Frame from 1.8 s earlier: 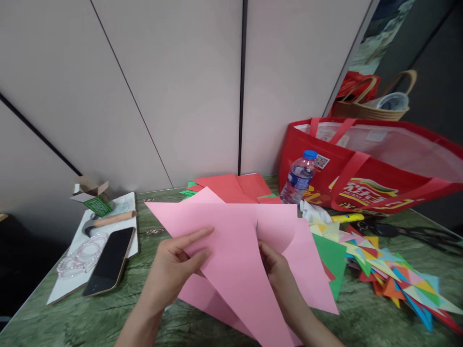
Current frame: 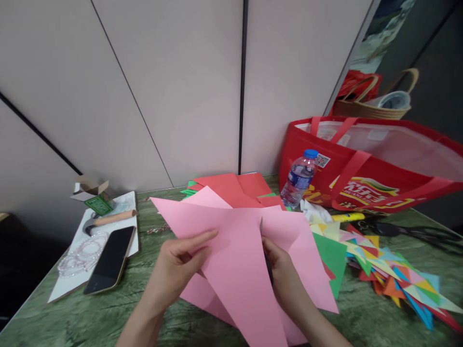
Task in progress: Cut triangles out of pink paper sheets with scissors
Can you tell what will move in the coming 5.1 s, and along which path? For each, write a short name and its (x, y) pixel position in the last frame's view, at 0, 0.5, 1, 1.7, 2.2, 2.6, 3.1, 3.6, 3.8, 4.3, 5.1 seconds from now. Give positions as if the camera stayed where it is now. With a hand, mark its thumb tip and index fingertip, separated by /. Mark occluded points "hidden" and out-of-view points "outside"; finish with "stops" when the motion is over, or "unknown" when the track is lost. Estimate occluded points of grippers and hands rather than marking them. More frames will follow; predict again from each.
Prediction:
black-handled scissors: (265, 252) (265, 249) (266, 245) (266, 245) (268, 242) (272, 240) (273, 244) (273, 246) (273, 246) (269, 247) (253, 252)
pink paper sheet: (231, 254) (232, 254) (232, 254) (232, 254) (234, 254) (239, 257) (239, 258) (238, 258) (238, 257) (233, 255) (204, 233)
left hand: (211, 250)/(216, 233) (212, 250)/(216, 232) (211, 251)/(217, 232) (212, 251)/(217, 232) (216, 253)/(220, 231) (220, 257)/(224, 234) (220, 256)/(224, 233) (220, 255)/(224, 233) (219, 256)/(224, 233) (215, 249)/(217, 227) (181, 220)/(183, 208)
right hand: (250, 262)/(247, 247) (249, 262)/(247, 247) (249, 262)/(248, 249) (250, 263)/(250, 251) (251, 263)/(250, 247) (254, 257)/(252, 241) (257, 257)/(252, 243) (257, 257)/(253, 245) (257, 258)/(253, 246) (253, 249)/(256, 250) (237, 259)/(242, 246)

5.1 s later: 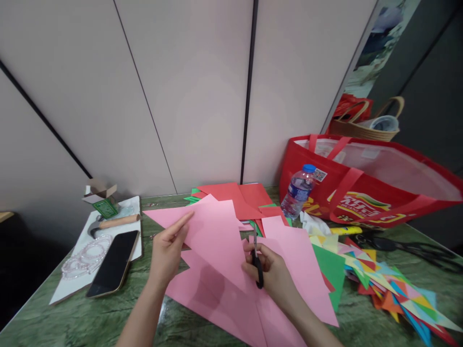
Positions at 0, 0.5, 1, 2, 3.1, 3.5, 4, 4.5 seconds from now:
black-handled scissors: (256, 258) (262, 225) (278, 227) (321, 253) (293, 234) (286, 227) (286, 236) (260, 269)
pink paper sheet: (212, 236) (226, 204) (226, 204) (226, 204) (226, 204) hidden hidden hidden
pink paper offcut strip: (279, 313) (279, 313) (279, 313) (302, 270) stops
pink paper sheet: (224, 289) (224, 289) (224, 289) hidden (227, 254) (226, 243) (222, 212) hidden
left hand: (189, 224)/(190, 213) (201, 232)/(189, 206) (200, 291)/(211, 243) unknown
right hand: (241, 264)/(245, 252) (249, 226)/(253, 223) (269, 230)/(276, 226) (312, 256)/(312, 253) (273, 234)/(285, 231) (270, 226)/(281, 223) (268, 231)/(276, 229) (233, 268)/(249, 259)

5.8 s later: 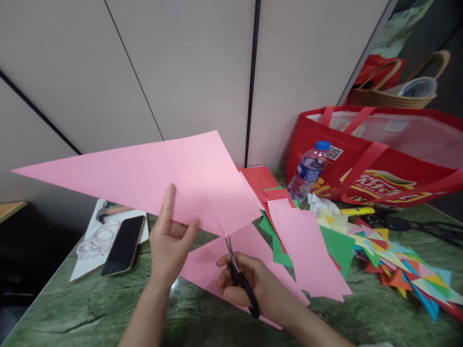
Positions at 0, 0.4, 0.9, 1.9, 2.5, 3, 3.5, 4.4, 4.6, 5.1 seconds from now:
pink paper sheet: (181, 180) (192, 183) (192, 183) (191, 183) (192, 183) (194, 187) stops
left hand: (198, 219)/(168, 188) (205, 223)/(182, 189) (206, 224)/(183, 189) (206, 224)/(183, 189) (207, 224)/(183, 189) (213, 226)/(180, 188) (212, 227)/(178, 189) (213, 229)/(179, 192) (215, 229)/(180, 193) (216, 228)/(184, 194)
right hand: (221, 308)/(221, 271) (223, 288)/(221, 268) stops

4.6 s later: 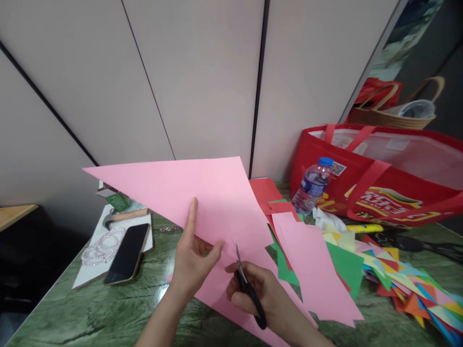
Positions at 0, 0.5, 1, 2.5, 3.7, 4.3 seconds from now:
left hand: (223, 240)/(189, 202) (223, 239)/(193, 203) (223, 240)/(189, 202) (231, 244)/(189, 203) (234, 248)/(194, 202) (234, 248)/(194, 202)
right hand: (228, 301)/(228, 276) (228, 303)/(230, 275) (228, 301)/(231, 277) (228, 290)/(232, 281) (229, 289)/(235, 278) (230, 285)/(235, 283)

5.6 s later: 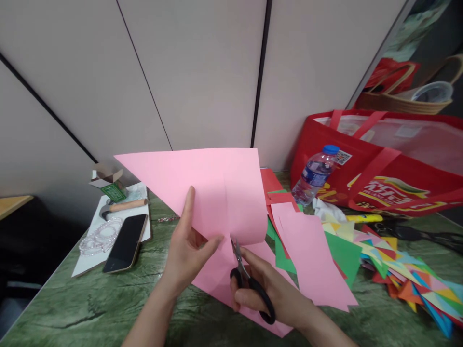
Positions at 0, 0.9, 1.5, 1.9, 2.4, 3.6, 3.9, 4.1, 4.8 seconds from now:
black-handled scissors: (245, 277) (252, 272) (252, 272) (252, 274) (252, 271) (255, 274) stops
pink paper sheet: (211, 190) (221, 195) (221, 195) (221, 195) (218, 193) (226, 199) (226, 199) (226, 199) (230, 202)
left hand: (222, 232)/(189, 188) (237, 240)/(199, 196) (238, 241)/(201, 197) (238, 240)/(201, 197) (223, 229)/(213, 202) (233, 235)/(220, 206) (232, 236)/(220, 206) (232, 236)/(218, 206) (235, 240)/(222, 208)
right hand: (235, 298)/(223, 251) (230, 283)/(236, 271) (229, 275)/(234, 269) (229, 273)/(240, 272) (228, 275)/(237, 273) (228, 275)/(239, 269) (230, 272)/(236, 267) (230, 271)/(234, 266) (229, 272)/(238, 263)

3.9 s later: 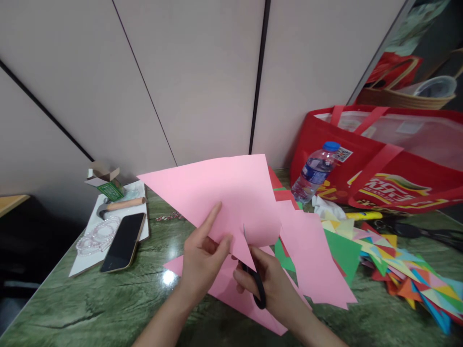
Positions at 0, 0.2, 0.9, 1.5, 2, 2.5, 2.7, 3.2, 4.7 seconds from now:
black-handled scissors: (253, 274) (253, 273) (256, 272) (256, 268) (256, 265) (256, 261) (258, 261) stops
pink paper sheet: (224, 198) (224, 197) (228, 200) (229, 202) (231, 201) (231, 201) (233, 202) (235, 203) (228, 206)
left hand: (230, 235)/(218, 205) (230, 235)/(216, 204) (233, 239)/(220, 206) (235, 238)/(220, 206) (235, 239)/(221, 207) (235, 239)/(220, 207) (238, 241)/(223, 208) (241, 242)/(226, 209) (221, 232)/(221, 211)
right hand: (228, 272)/(234, 267) (228, 271)/(232, 266) (226, 272)/(236, 262) (229, 267)/(235, 262) (228, 265)/(240, 262) (228, 267)/(241, 260) (232, 263)/(240, 256) (238, 256)/(240, 256) (238, 265)/(236, 248)

